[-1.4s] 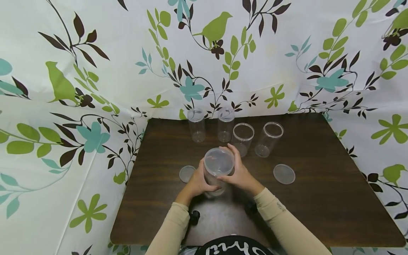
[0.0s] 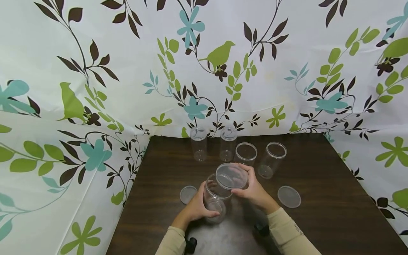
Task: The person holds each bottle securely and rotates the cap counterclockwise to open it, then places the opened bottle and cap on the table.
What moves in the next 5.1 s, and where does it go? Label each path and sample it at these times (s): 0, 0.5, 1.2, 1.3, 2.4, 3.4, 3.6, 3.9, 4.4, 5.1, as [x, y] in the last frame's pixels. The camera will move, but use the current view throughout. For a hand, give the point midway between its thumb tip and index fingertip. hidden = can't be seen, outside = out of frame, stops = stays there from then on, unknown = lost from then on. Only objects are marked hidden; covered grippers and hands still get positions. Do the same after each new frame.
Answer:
wide clear plastic jar: [217, 199] [210, 194] [208, 191] [207, 190] [206, 176] [194, 167] stops
large translucent lid: [231, 176] [239, 177] [240, 186] [241, 190] [257, 198] stops
left hand: [214, 199] [207, 195] [205, 192] [204, 192] [203, 178] [190, 170] stops
right hand: [235, 179] [242, 173] [239, 187] [239, 192] [254, 201] stops

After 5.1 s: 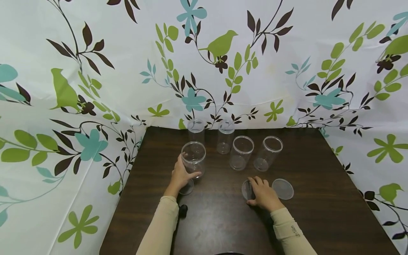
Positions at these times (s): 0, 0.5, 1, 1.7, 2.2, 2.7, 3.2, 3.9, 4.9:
tall clear plastic jar: [196, 135] [196, 135] [196, 135] [197, 136] [181, 131] [166, 152] [182, 176] [213, 188] [220, 193]
small translucent lid: [196, 125] [196, 125] [196, 125] [196, 126] [180, 118] [163, 133] [182, 155] [221, 169] [231, 172]
left hand: [190, 163] [172, 144] [185, 140] [193, 139] [178, 133] [164, 149] [180, 176] [212, 187] [223, 194]
right hand: [248, 193] [248, 192] [248, 192] [248, 192] [248, 192] [247, 192] [247, 190] [226, 174] [225, 170]

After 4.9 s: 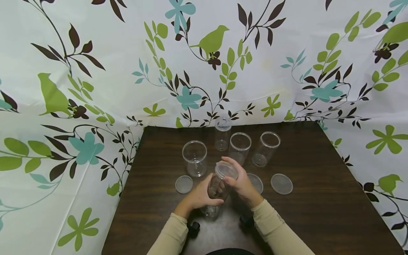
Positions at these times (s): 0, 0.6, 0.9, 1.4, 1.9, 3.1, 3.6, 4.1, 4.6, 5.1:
left hand: [221, 191] [218, 186] [217, 184] [223, 193] [220, 189] [220, 190] [217, 188] [218, 189] [221, 193] [221, 194]
right hand: [221, 168] [226, 170] [226, 170] [224, 174] [230, 169] [231, 171] [228, 174] [227, 173] [224, 174] [228, 170]

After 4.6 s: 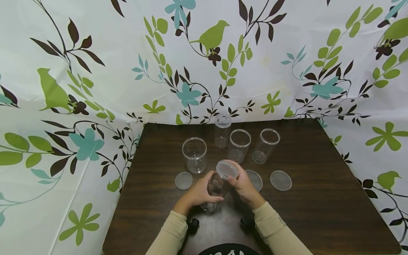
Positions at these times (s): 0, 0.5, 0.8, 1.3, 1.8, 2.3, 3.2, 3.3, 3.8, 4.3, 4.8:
tall clear plastic jar: [217, 188] [217, 190] [213, 185] [212, 183] [217, 188] [217, 188] [215, 184] [217, 185] [218, 188] [211, 182] [214, 185]
small translucent lid: [227, 169] [228, 170] [221, 165] [219, 164] [226, 170] [226, 168] [224, 164] [227, 166] [229, 169] [218, 162] [223, 166]
left hand: [221, 190] [221, 191] [217, 186] [215, 183] [221, 189] [221, 188] [219, 184] [221, 186] [222, 188] [214, 183] [218, 186]

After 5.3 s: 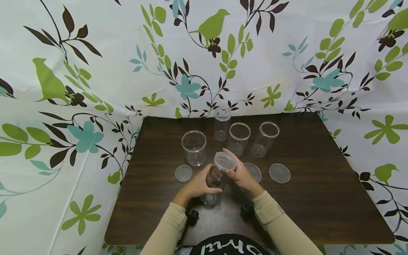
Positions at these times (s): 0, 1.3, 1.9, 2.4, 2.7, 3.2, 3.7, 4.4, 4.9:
tall clear plastic jar: [215, 180] [215, 180] [208, 181] [187, 172] [170, 159] [160, 151] stops
small translucent lid: [225, 161] [225, 162] [237, 156] [227, 165] [222, 170] [220, 172] [219, 174] [224, 175] [220, 174]
left hand: [219, 182] [219, 182] [210, 182] [189, 169] [171, 159] [158, 152] [161, 154] stops
right hand: [224, 160] [223, 160] [235, 152] [226, 164] [217, 168] [216, 173] [214, 174] [219, 176] [216, 152]

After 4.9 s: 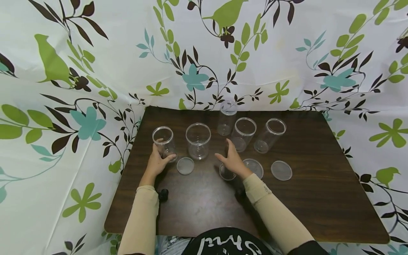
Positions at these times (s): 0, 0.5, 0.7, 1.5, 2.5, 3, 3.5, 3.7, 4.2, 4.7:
tall clear plastic jar: [166, 145] [166, 145] [166, 145] [166, 145] [166, 145] [170, 141] stops
tall clear jar with lid: [226, 118] [226, 118] [226, 118] [215, 114] [206, 118] [221, 129] [235, 150] [242, 157] [239, 171] [233, 181]
left hand: [165, 148] [165, 148] [166, 148] [165, 149] [165, 151] [168, 147] [165, 155] [168, 174] [218, 170] [233, 172]
right hand: [220, 147] [223, 133] [223, 132] [222, 121] [204, 122] [217, 128] [230, 153] [237, 162] [235, 176] [230, 186]

